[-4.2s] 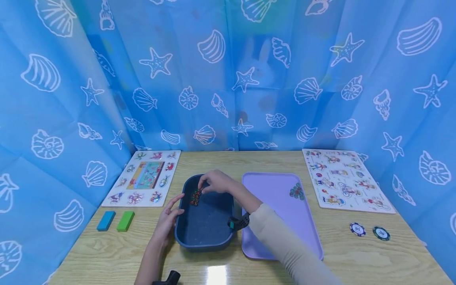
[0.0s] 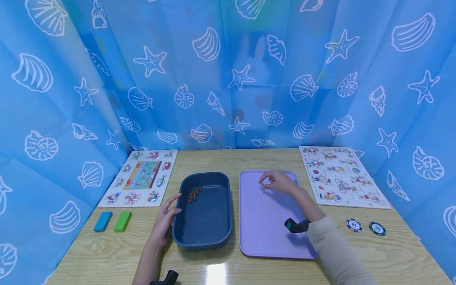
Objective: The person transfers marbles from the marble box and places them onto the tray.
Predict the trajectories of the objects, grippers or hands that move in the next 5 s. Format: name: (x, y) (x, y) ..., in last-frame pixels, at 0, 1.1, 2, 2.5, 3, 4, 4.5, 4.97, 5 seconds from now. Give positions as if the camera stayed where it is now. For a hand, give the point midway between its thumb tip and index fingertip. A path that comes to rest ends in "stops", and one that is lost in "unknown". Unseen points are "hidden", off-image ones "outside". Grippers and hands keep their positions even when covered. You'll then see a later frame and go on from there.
dark glass marble: (262, 185) (280, 190) stops
reddish-brown glass marble: hidden hidden (197, 199) (202, 190) (247, 182) (255, 185) (259, 186) stops
right hand: (263, 183) (213, 181) (201, 198) (207, 188) (248, 181) (232, 180) (202, 186) (202, 191) (202, 191)

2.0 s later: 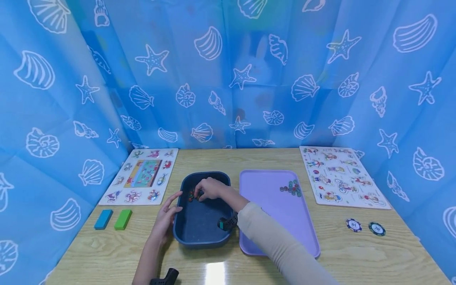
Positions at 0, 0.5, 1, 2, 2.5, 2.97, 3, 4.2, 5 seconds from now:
reddish-brown glass marble: (197, 198) (203, 189) (247, 182) (256, 184) (260, 185) stops
red glass marble: hidden hidden hidden hidden hidden (198, 190) (198, 191) (263, 183) (280, 189)
right hand: (201, 197) (208, 187) (249, 181) (232, 180) (203, 185) (203, 190) (203, 190) (261, 181) (239, 177)

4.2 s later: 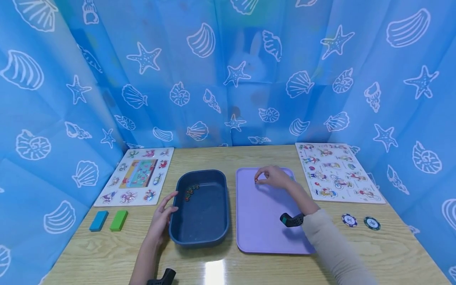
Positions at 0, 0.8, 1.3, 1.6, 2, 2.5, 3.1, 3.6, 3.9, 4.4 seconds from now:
red glass marble: (256, 181) (272, 187) (286, 193) stops
green glass marble: hidden hidden hidden hidden (194, 191) (199, 185) (258, 187) (264, 186) (267, 185) (274, 184)
right hand: (257, 179) (235, 176) (201, 179) (199, 184) (199, 189) (204, 183) (258, 183) (264, 184) (240, 177) (200, 176)

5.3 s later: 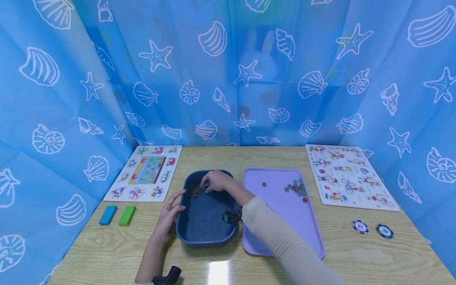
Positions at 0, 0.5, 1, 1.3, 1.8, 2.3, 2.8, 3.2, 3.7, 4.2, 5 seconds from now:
green glass marble: (203, 189) (202, 185) (241, 178) (265, 187) (284, 189) (284, 189) (284, 189) (284, 189) (284, 189) hidden hidden
red glass marble: hidden hidden hidden hidden hidden hidden hidden hidden (200, 194) (208, 183) (274, 189)
right hand: (207, 188) (208, 183) (242, 176) (265, 185) (273, 183) (234, 173) (204, 178) (201, 185) (204, 192) (212, 181) (275, 187)

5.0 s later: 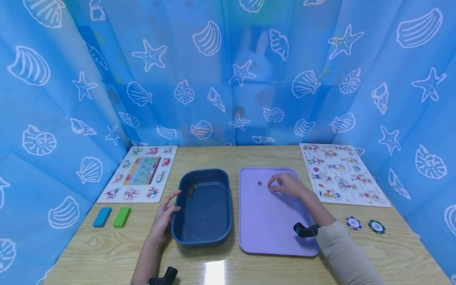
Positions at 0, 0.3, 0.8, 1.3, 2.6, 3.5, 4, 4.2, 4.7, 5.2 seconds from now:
green glass marble: hidden hidden hidden hidden (206, 180) (271, 187) (274, 188) (276, 189) (280, 190) (280, 190)
right hand: (271, 186) (273, 181) (234, 171) (204, 177) (211, 179) (272, 185) (266, 181) (248, 177) (206, 176) (197, 183)

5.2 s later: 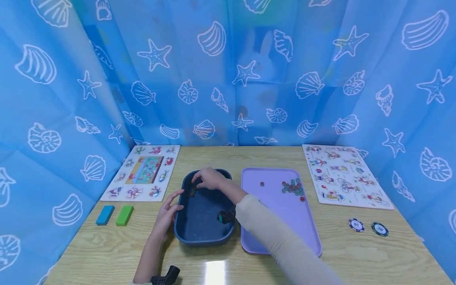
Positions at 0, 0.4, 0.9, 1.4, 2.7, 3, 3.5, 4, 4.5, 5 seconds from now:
red glass marble: hidden (197, 192) (204, 183) (250, 180) hidden (274, 188) (274, 188) (274, 188) (274, 188) hidden
green glass marble: hidden hidden hidden hidden (194, 189) (194, 189) (194, 189) (198, 193) (197, 190) (236, 180)
right hand: (199, 183) (202, 191) (209, 181) (252, 178) (233, 179) (210, 180) (199, 185) (202, 192) (202, 188) (238, 178)

